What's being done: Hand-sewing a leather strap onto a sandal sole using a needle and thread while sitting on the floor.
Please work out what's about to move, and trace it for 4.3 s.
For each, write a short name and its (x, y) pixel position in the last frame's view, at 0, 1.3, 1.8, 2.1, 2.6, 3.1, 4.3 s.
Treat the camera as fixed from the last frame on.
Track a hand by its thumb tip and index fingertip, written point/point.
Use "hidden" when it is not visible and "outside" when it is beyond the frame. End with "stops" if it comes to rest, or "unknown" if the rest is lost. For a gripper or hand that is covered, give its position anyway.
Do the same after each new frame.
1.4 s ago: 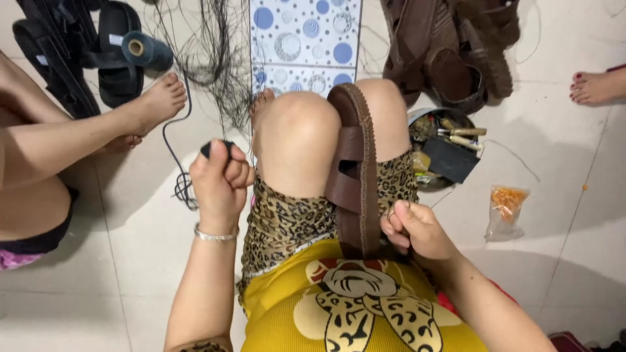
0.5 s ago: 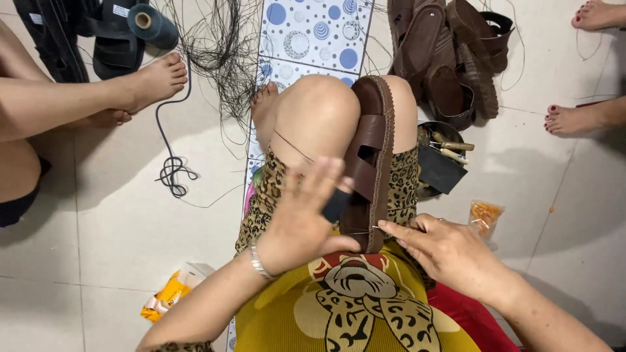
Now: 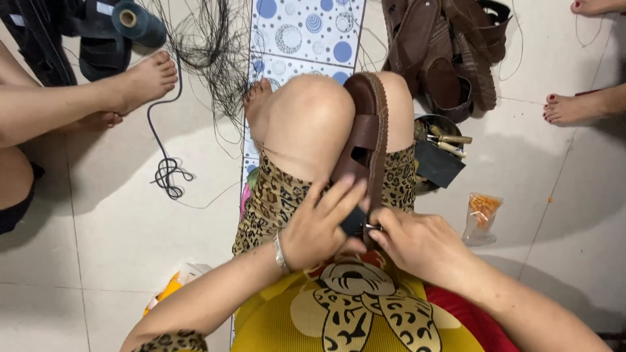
sewing awl needle: (374, 228) (370, 239) (381, 248) (567, 204) hidden hidden (372, 229)
dark sewing thread: (287, 161) (303, 170) (295, 171) (277, 149) hidden hidden hidden
left hand: (371, 250)/(341, 219) (360, 262)/(353, 259) (364, 249)/(361, 249) (307, 236)/(290, 251) (288, 151)/(294, 146) (329, 200)/(323, 164) (373, 253)/(369, 188)
right hand: (377, 226)/(380, 224) (378, 244)/(363, 235) (366, 238)/(360, 235) (607, 181)/(600, 180) (386, 248)/(377, 238) (411, 207)/(407, 231) (380, 232)/(388, 225)

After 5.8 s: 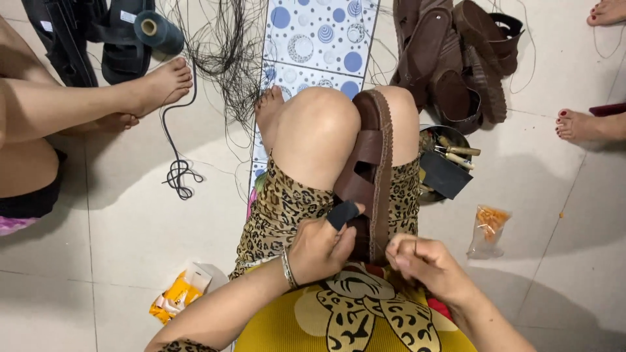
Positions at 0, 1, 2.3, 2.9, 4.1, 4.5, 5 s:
sewing awl needle: hidden (405, 250) (386, 228) (384, 234) (387, 232) (385, 239) (387, 231)
dark sewing thread: hidden (289, 184) hidden hidden (313, 216) hidden hidden
left hand: (350, 228)/(359, 204) (242, 167)/(275, 168) (372, 253)/(367, 183) (189, 187)/(189, 180) (276, 210)/(272, 209) (175, 193)/(169, 187) (322, 250)/(305, 251)
right hand: (401, 256)/(413, 272) (396, 242)/(393, 241) (418, 244)/(390, 218) (391, 239)/(396, 224) (400, 239)/(391, 217) (399, 250)/(393, 225) (413, 245)/(392, 222)

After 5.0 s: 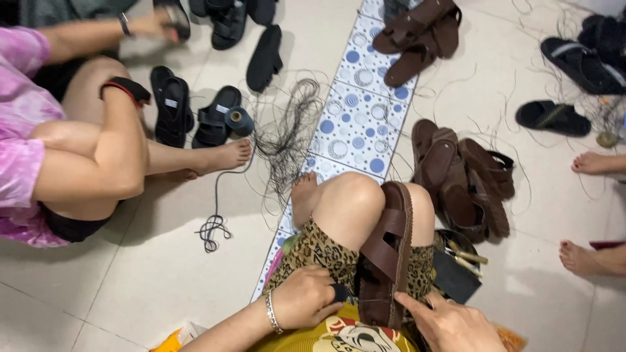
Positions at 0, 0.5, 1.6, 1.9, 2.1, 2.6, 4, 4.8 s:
sewing awl needle: (399, 301) (409, 302) (445, 304) (436, 303) (435, 303) (432, 300) (399, 292) hidden
dark sewing thread: hidden hidden (415, 283) (413, 285) (407, 284) (228, 269) hidden hidden
left hand: (341, 304)/(324, 303) (288, 259)/(270, 272) (383, 288)/(365, 291) (376, 291)/(366, 290) (362, 299)/(341, 307) (181, 222)/(172, 212) (382, 310)/(387, 303) (382, 291)/(388, 252)
right hand: (424, 320)/(405, 293) (445, 320)/(415, 304) (437, 306)/(424, 287) (429, 303)/(416, 286) (426, 306)/(416, 287) (436, 309)/(422, 285) (406, 297)/(409, 286) (420, 310)/(418, 323)

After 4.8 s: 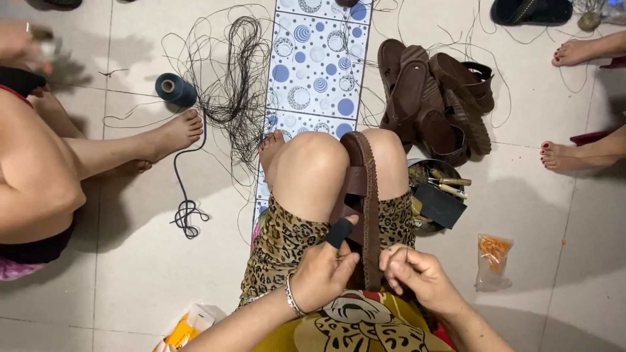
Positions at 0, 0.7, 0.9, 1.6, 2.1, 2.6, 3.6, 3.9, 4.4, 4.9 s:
brown leather sandal: (359, 205) (357, 218) (354, 207) stops
sewing awl needle: hidden hidden (360, 275) hidden hidden (393, 254) (373, 255) stops
dark sewing thread: hidden hidden hidden hidden (462, 216) (213, 250) hidden hidden hidden hidden
left hand: (353, 258)/(352, 217) (344, 260)/(347, 245) (341, 274)/(344, 241) (269, 233)/(291, 230) (269, 202)/(274, 199) (165, 229)/(151, 238) (354, 296)/(353, 290) (343, 254)/(345, 250) (346, 276)/(346, 269) (338, 256)/(341, 230)
right hand: (395, 265)/(395, 278) (389, 285)/(400, 298) (367, 284)/(356, 276) (416, 253)/(404, 230) (407, 231)/(408, 256) (412, 264)/(390, 242) (384, 259)/(391, 254) (379, 257)/(382, 245) (377, 260)/(378, 242) (461, 248)/(453, 228)

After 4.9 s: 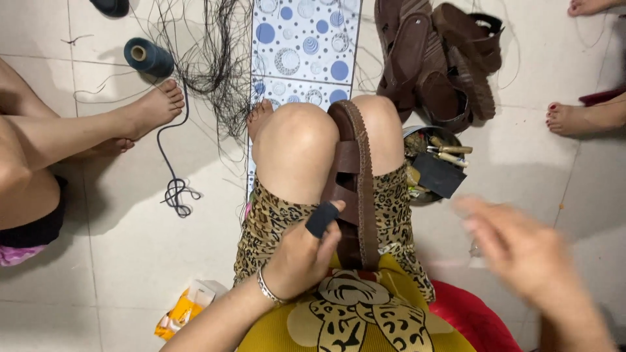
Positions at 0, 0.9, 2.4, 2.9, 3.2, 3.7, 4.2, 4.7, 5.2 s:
brown leather sandal: (352, 184) (356, 182) (359, 196) (359, 196) (359, 196) (359, 196) (357, 180) (362, 192) (362, 192)
sewing awl needle: (371, 231) (369, 230) hidden (402, 254) (402, 244) (402, 229) (380, 229) (375, 231) (391, 242)
dark sewing thread: hidden hidden (488, 240) (340, 228) (278, 223) (201, 218) (222, 214) (330, 212) (371, 243)
left hand: (338, 231)/(341, 205) (342, 240)/(337, 196) (322, 259)/(299, 270) (207, 165)/(222, 173) (232, 161)/(245, 169) (121, 198)/(123, 199) (377, 250)/(363, 189) (345, 252)/(338, 252) (353, 250)/(360, 238)
right hand: (469, 223)/(462, 202) (375, 232)/(381, 224) unknown

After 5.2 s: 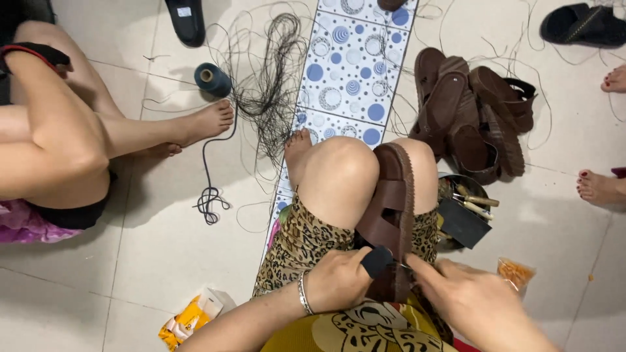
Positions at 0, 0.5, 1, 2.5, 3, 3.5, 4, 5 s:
brown leather sandal: (387, 217) (383, 211) (380, 212) (368, 212) (365, 209) (365, 211) (379, 228) (374, 219)
sewing awl needle: (407, 267) hidden hidden hidden hidden hidden hidden (395, 257)
dark sewing thread: (389, 263) (386, 260) (498, 220) hidden hidden hidden hidden hidden
left hand: (371, 267)/(380, 256) (364, 245)/(369, 227) (326, 250)/(325, 247) (339, 212)/(326, 180) (334, 229)/(346, 199) (335, 217)/(345, 193) (352, 228)/(366, 210) (318, 214)/(295, 178)
right hand: (431, 284)/(424, 255) (416, 281)/(421, 299) (536, 224)/(543, 225) (364, 262)/(384, 206) (363, 264)/(383, 210) (366, 264)/(389, 216) (383, 272)/(396, 233) (418, 273)/(396, 251)

